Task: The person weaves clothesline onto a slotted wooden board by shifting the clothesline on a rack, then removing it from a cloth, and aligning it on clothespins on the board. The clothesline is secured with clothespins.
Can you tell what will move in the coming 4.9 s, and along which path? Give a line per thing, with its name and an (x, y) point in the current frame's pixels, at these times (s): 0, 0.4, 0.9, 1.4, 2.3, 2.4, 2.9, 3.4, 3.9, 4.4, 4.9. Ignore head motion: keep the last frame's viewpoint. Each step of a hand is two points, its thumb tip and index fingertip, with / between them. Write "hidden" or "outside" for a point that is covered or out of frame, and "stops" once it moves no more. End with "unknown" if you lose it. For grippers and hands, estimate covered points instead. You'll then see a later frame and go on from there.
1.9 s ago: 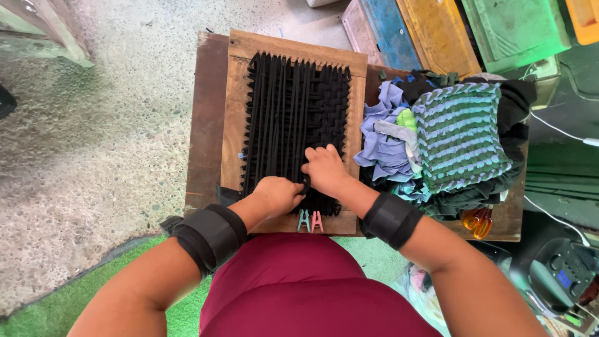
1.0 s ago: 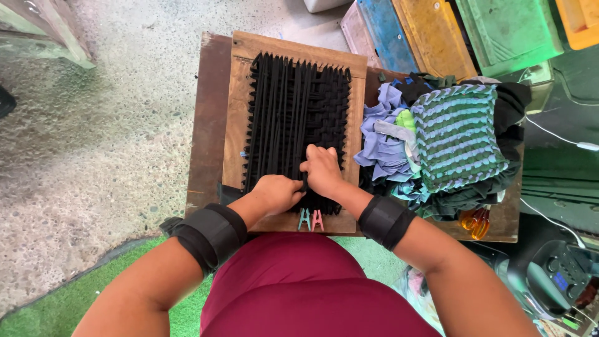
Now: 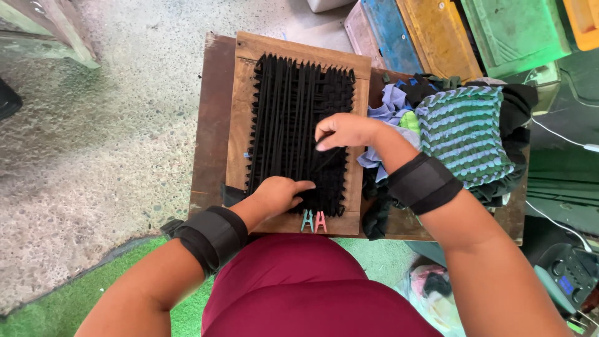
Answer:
black fabric strip (clothesline): (323, 161) (335, 113) (325, 186) (311, 183) (312, 172) (311, 169) (317, 145) (333, 111) (320, 174) (316, 161) (312, 157)
left hand: (299, 200)/(312, 186) (295, 198)/(316, 190) (296, 193)/(309, 162) (301, 191)/(305, 174) (298, 191)/(299, 175) (298, 193)/(299, 175) (298, 196)/(308, 167) (300, 193)/(308, 169) (301, 175)/(312, 145) (303, 173)/(309, 155) (301, 172)/(303, 165)
right hand: (319, 147)/(317, 141) (352, 44)/(352, 36) (347, 200)/(342, 192) (321, 190)/(318, 183) (314, 160)/(311, 154) (316, 162)/(310, 155) (312, 121)/(315, 119) (348, 50)/(345, 44) (335, 197)/(329, 193) (318, 151)/(316, 146) (312, 143)/(312, 144)

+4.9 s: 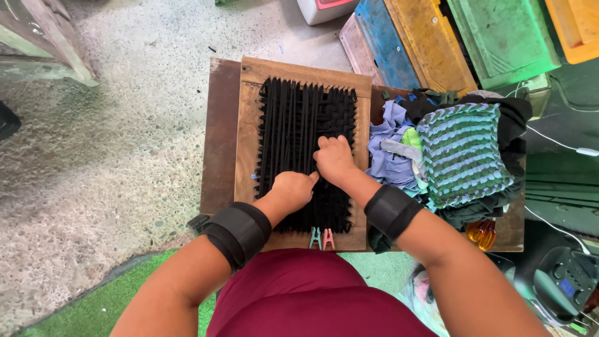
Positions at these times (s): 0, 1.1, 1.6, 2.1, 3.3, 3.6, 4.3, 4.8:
black fabric strip (clothesline): (319, 173) (337, 131) (330, 183) (323, 154) (319, 153) (318, 152) (324, 145) (322, 117)
left hand: (309, 189)/(311, 181) (310, 192)/(319, 166) (312, 178)/(319, 146) (312, 175)/(315, 155) stops
right hand: (319, 160)/(319, 160) (357, 76)/(356, 74) (341, 207)/(340, 201) (327, 147)/(326, 140) (323, 150)/(319, 142) (321, 149)/(324, 144) (322, 141)/(325, 140) (330, 84)/(329, 80)

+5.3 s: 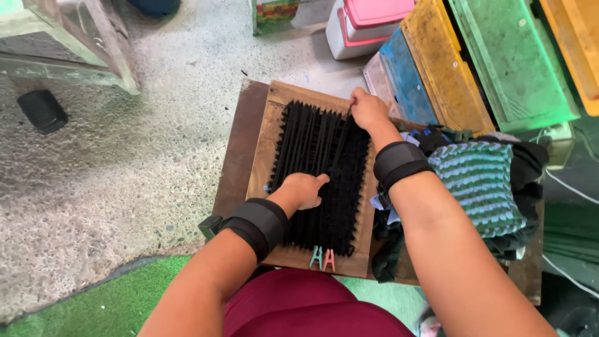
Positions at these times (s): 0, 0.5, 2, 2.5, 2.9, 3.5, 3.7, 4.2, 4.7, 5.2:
black fabric strip (clothesline): (340, 140) (338, 182) (327, 162) (324, 161) (325, 160) (327, 158) (336, 145) (334, 164) (331, 148) (327, 147)
left hand: (315, 201)/(324, 180) (315, 181)/(328, 153) (315, 179)/(321, 166) (312, 179)/(318, 166) (311, 182)/(318, 167) (310, 181)/(317, 164) (312, 180)/(319, 162) (314, 172)/(329, 138) (315, 164)/(326, 149) (315, 160)/(325, 153)
right hand: (353, 105)/(352, 102) (348, 191)/(350, 189) (331, 160)/(328, 156) (326, 156)/(328, 154) (327, 158)/(327, 152) (328, 157)/(331, 151) (342, 139)/(345, 136) (340, 171)/(342, 167) (335, 146)/(334, 142) (330, 148)/(332, 142)

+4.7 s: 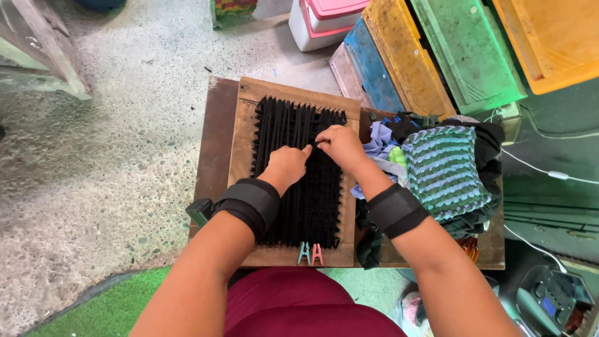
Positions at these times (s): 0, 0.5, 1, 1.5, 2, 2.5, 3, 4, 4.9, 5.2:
black fabric strip (clothesline): (315, 145) (300, 141) (307, 140) (313, 133) (314, 119) (331, 113) (317, 127) (310, 119) (311, 106) (315, 108)
left hand: (301, 163)/(310, 147) (300, 159)/(310, 151) (298, 160)/(304, 155) (299, 164)/(304, 152) (297, 164)/(306, 153) (309, 161)/(315, 130) (305, 159)/(309, 137) stops
right hand: (320, 143)/(318, 139) (313, 146)/(315, 140) (313, 141)/(314, 138) (315, 133)/(318, 133) (322, 106)/(326, 96) (327, 118)/(329, 116) (316, 133)/(316, 129) (313, 125)/(317, 127) (325, 106)/(327, 101) (325, 103)/(328, 100)

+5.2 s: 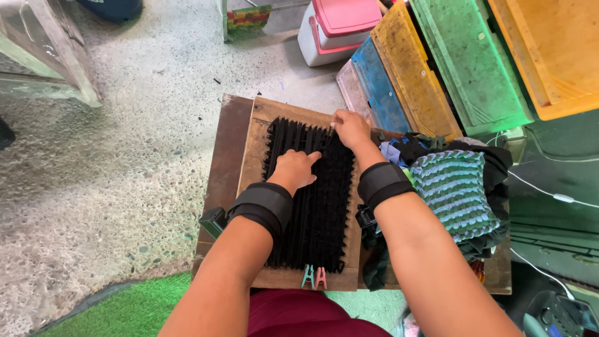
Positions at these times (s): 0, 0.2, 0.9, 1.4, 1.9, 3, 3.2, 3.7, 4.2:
black fabric strip (clothesline): (328, 139) (327, 141) (318, 141) (316, 141) (305, 183) stops
left hand: (313, 179)/(318, 156) (313, 180)/(319, 156) (309, 178)/(313, 153) (314, 175)/(313, 154) (300, 168)/(311, 167) (294, 175)/(300, 173) (292, 175)/(300, 176) (291, 179)/(300, 172) (297, 181)/(303, 169)
right hand: (332, 124)/(336, 121) (331, 125)/(334, 125) (316, 147)/(331, 114) (323, 145)/(325, 114) (319, 161)/(318, 150) (308, 173)/(312, 166) (314, 173)/(309, 161) (314, 196)/(309, 186) (317, 194)/(310, 182)

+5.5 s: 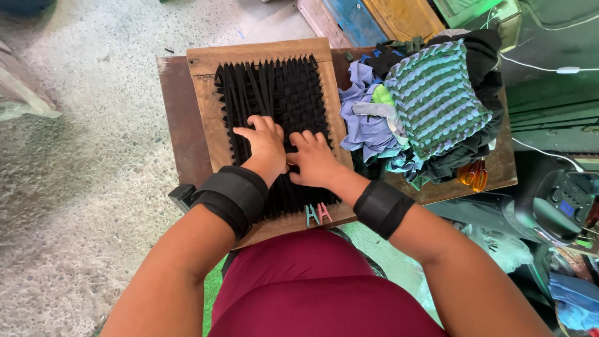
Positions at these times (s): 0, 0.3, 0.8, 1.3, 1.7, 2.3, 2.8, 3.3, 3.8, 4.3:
left hand: (284, 170)/(268, 123) (279, 170)/(268, 124) (279, 172)/(269, 120) (282, 173)/(271, 122) (290, 170)/(288, 123) (303, 164)/(297, 148) (301, 158)/(288, 140) (299, 164)/(294, 139) (299, 205)/(311, 172) (293, 212)/(308, 172)
right hand: (292, 177)/(290, 165) (302, 177)/(289, 166) (302, 188)/(294, 179) (307, 187)/(291, 179) (318, 190)/(307, 176) (331, 153)/(328, 133) (331, 154)/(327, 133) (331, 155)/(328, 134) (336, 163)/(338, 140) (329, 218)/(339, 214)

